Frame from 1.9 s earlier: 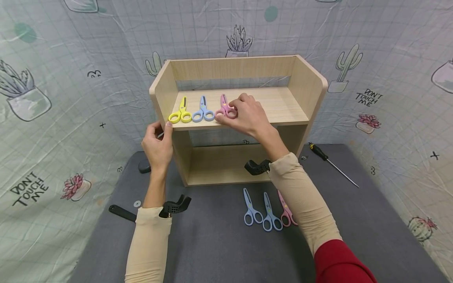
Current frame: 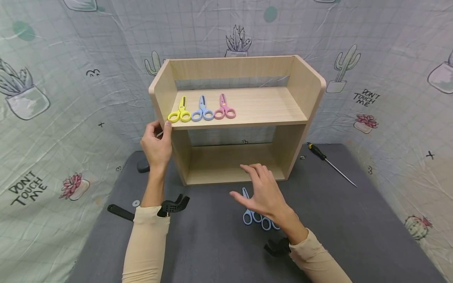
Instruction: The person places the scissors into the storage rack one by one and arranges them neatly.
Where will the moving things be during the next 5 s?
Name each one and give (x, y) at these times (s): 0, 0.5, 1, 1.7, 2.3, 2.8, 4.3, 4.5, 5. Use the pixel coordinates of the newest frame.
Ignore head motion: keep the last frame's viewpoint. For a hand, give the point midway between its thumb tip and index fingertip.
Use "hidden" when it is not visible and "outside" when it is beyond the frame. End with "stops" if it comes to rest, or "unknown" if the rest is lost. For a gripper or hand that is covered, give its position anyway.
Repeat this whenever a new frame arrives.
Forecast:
light blue scissors: (249, 209) (249, 209) (249, 209) (249, 209) (249, 208) (248, 208) (251, 167) (253, 159) (255, 131)
right hand: (235, 181) (243, 196) (248, 210) (248, 217) (248, 217) (248, 216) (251, 179) (252, 170) (254, 142)

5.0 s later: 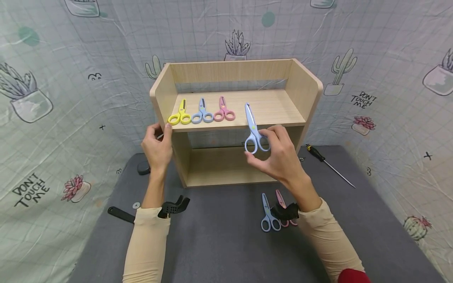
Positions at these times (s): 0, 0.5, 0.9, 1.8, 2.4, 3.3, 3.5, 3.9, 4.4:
light blue scissors: (254, 133) (252, 113) (247, 106) (245, 109) stops
right hand: (253, 144) (250, 123) (247, 115) (242, 113) (242, 114) (244, 112) (247, 113) (254, 121) (260, 146)

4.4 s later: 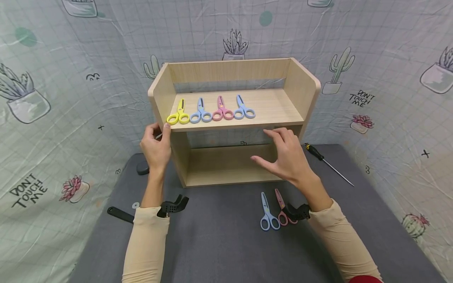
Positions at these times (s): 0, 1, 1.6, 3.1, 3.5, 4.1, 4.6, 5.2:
light blue scissors: (268, 214) (268, 214) (267, 214) (266, 213) (264, 208) (261, 193) (260, 182) (272, 155)
right hand: (259, 146) (258, 194) (260, 211) (266, 223) (263, 216) (261, 203) (259, 191) (272, 165)

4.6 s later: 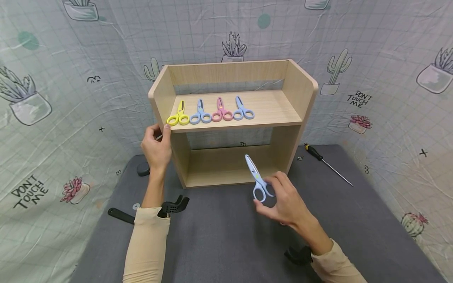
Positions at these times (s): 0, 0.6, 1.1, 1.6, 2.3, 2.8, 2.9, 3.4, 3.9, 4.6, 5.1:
light blue scissors: (259, 182) (271, 155) (273, 131) (270, 114) (266, 107) (264, 109) stops
right hand: (259, 191) (271, 165) (272, 141) (267, 123) (264, 114) (262, 114) (262, 114) (261, 114) (260, 115) (269, 114) (277, 129)

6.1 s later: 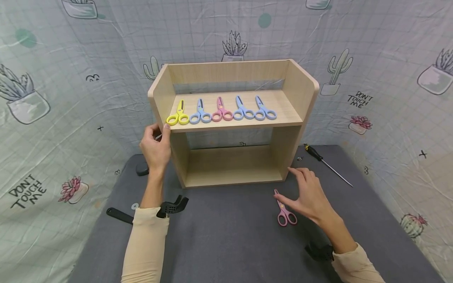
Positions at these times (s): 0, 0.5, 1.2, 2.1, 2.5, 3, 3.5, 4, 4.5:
pink scissors: (283, 211) (283, 211) (283, 210) (283, 210) (283, 211) (282, 210) (281, 204) (285, 194) (291, 176)
right hand: (283, 183) (282, 204) (280, 221) (280, 221) (281, 222) (282, 220) (280, 214) (284, 204) (290, 187)

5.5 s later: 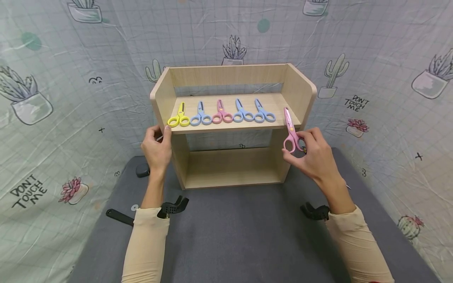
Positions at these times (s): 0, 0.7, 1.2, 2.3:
pink scissors: (292, 134) (285, 120) (281, 117) (281, 110)
right hand: (291, 144) (284, 128) (283, 126) (279, 118)

